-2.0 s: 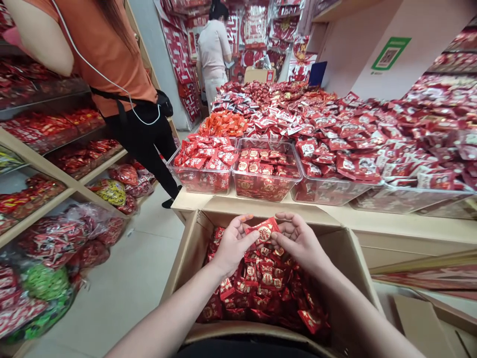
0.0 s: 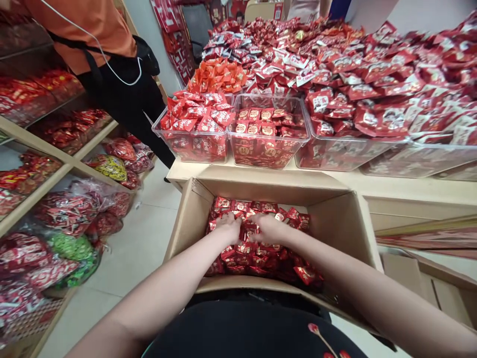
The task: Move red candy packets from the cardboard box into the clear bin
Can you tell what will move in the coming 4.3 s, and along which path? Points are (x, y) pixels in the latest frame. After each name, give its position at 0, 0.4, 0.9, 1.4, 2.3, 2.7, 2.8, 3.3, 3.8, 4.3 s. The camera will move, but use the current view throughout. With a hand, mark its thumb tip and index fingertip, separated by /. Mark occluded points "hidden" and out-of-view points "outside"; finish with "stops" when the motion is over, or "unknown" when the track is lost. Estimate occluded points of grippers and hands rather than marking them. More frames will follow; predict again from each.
red candy packet: hidden (248, 239) (259, 214) (243, 221) (258, 198) (257, 198) (258, 197) (281, 114) (279, 121) (278, 126)
left hand: (243, 247)/(244, 225) (252, 228)/(250, 230) (257, 200)/(269, 207) (251, 200)/(251, 201) (250, 194)/(249, 197) (250, 196)/(255, 202) (251, 197)/(255, 204) (247, 195)/(251, 196) (253, 206)/(259, 205) (253, 206)/(259, 205)
right hand: (252, 237)/(248, 220) (256, 254)/(248, 236) (268, 217)/(264, 195) (263, 236)/(256, 198) (270, 198)/(265, 197) (263, 197)/(261, 200) (262, 201)/(259, 197) (279, 123)/(286, 122) (276, 128)/(279, 123) (277, 126)/(278, 126)

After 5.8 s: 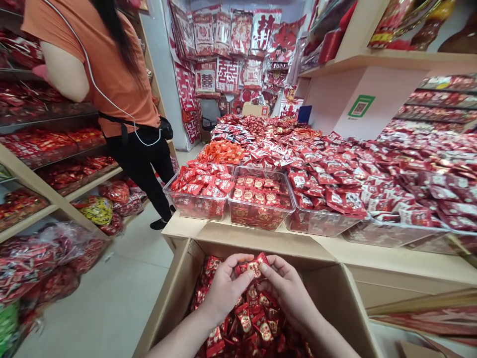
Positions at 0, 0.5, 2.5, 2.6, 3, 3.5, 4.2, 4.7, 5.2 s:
red candy packet: (253, 266) (257, 259) (268, 192) (269, 191) hidden hidden hidden hidden hidden
red candy packet: hidden hidden hidden hidden hidden hidden (267, 268) (270, 272) (258, 259)
red candy packet: hidden hidden hidden hidden hidden hidden hidden (249, 265) (240, 259)
left hand: (255, 272)/(254, 258) (249, 267)/(248, 267) (260, 198)/(264, 196) (259, 193)/(266, 192) (267, 288)/(279, 296) (254, 280)/(260, 276) (277, 310)/(279, 287) (258, 265)/(263, 263) (260, 266)/(256, 254)
right hand: (263, 264)/(262, 266) (259, 269)/(261, 267) (275, 197)/(273, 196) (277, 194)/(275, 194) (273, 334)/(263, 312) (257, 329)/(243, 316) (272, 267)/(268, 266) (273, 269)/(276, 272) (265, 272)/(272, 254)

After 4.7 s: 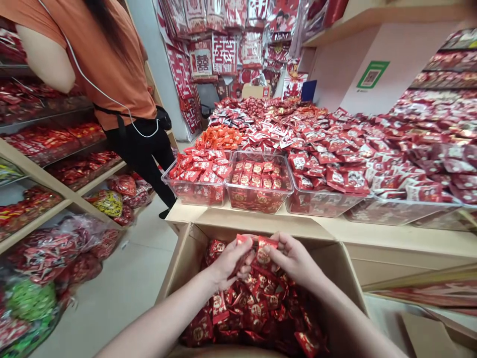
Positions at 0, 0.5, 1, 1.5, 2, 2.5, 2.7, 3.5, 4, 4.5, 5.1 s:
red candy packet: (265, 251) (252, 240) (242, 236) (247, 160) (233, 167) (233, 163) hidden hidden hidden hidden hidden
red candy packet: hidden hidden hidden (231, 254) (237, 252) (243, 250) (240, 241) (257, 240) (261, 163) (249, 163) hidden
red candy packet: (244, 246) (235, 240) (226, 235) (229, 236) (241, 244) (234, 238) (222, 232) (229, 232) (223, 231) (231, 238) (232, 233)
left hand: (253, 244)/(258, 243) (254, 245)/(251, 235) (240, 232)/(242, 235) (234, 228)/(244, 232) (250, 245)/(253, 247) (241, 250)/(247, 235) (242, 236)/(241, 226) (250, 238)/(248, 234) (238, 231)/(240, 234) (245, 238)/(244, 240) (238, 228)/(237, 212)
right hand: (267, 248)/(271, 250) (258, 251)/(267, 234) (254, 259)/(242, 249) (249, 162)/(250, 164) (235, 167)/(239, 172) (240, 165)/(240, 166) (250, 214)/(252, 210) (261, 243)/(261, 242) (257, 172)/(261, 173) (247, 167)/(251, 166) (248, 206)/(247, 209)

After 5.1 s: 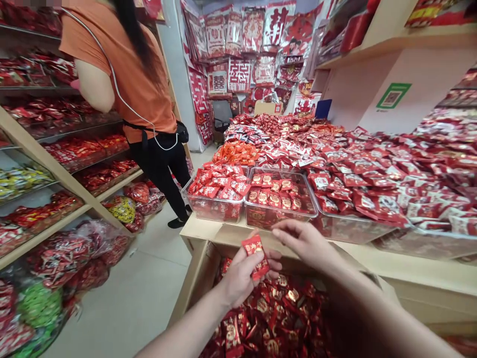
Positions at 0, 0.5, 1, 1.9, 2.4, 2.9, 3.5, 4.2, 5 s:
red candy packet: (256, 256) (297, 252) (288, 251) (286, 257) (294, 204) (282, 175) (278, 181) hidden hidden
left hand: (264, 251)/(259, 232) (291, 245)/(297, 238) (289, 253)/(279, 236) (278, 249)/(279, 249) (269, 244)/(270, 245) (273, 253)/(274, 254) (277, 258)/(278, 258) (280, 264)/(282, 264) (257, 340)/(263, 288)
right hand: (274, 228)/(271, 230) (310, 247)/(303, 241) (303, 243)/(301, 251) (295, 245)/(296, 239) (292, 202)/(293, 192) (277, 178)/(282, 172) (276, 183)/(277, 185) (282, 185)/(286, 185) (278, 330)/(270, 295)

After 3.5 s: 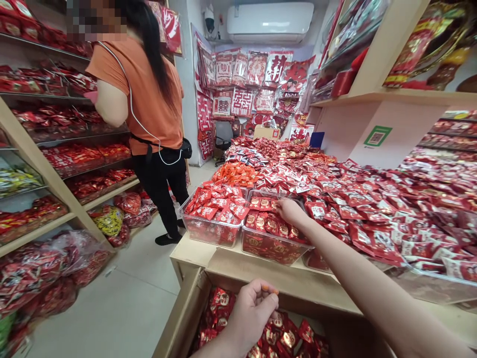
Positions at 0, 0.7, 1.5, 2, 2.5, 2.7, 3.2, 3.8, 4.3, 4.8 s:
red candy packet: hidden hidden hidden hidden hidden (293, 324) (300, 298) (283, 301) (293, 296) (299, 284)
small bunch of red candy packets: hidden hidden hidden hidden hidden (267, 322) outside (293, 340) (294, 338) (288, 321)
left hand: (277, 295)/(278, 295) (281, 302)/(282, 302) outside/(259, 327) outside/(258, 340) outside/(260, 355) (281, 331)/(274, 323) (306, 345)/(299, 310) (297, 332)/(294, 302) (292, 321)/(290, 283) (283, 313)/(283, 273)
right hand: (276, 208)/(277, 209) (282, 210)/(286, 210) outside/(266, 338) outside/(262, 355) outside/(268, 351) (290, 342)/(292, 336) (295, 309)/(295, 304) (294, 316)/(284, 317) (308, 306)/(298, 287) (316, 310)/(307, 295)

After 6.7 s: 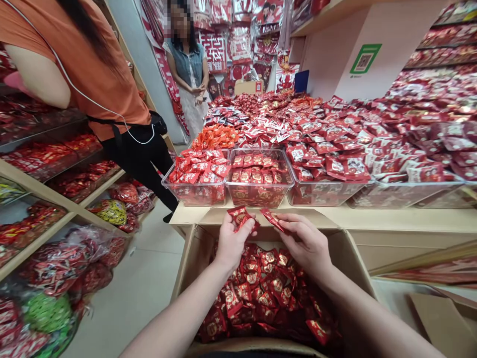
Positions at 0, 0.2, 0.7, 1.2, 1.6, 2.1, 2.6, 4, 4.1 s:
red candy packet: (272, 220) (263, 223) (266, 225) (262, 223) (265, 219) (264, 219) (272, 156) hidden hidden
small bunch of red candy packets: (242, 220) (245, 221) (241, 221) (243, 226) (245, 227) (244, 226) (244, 228) (246, 232) (247, 232)
right hand: (279, 233)/(276, 227) (277, 239)/(268, 235) (275, 226)/(273, 220) (268, 236)/(267, 224) (268, 241)/(263, 231) (275, 238)/(267, 237) (271, 156)/(269, 159) (264, 164)/(268, 163) (264, 163)/(268, 163)

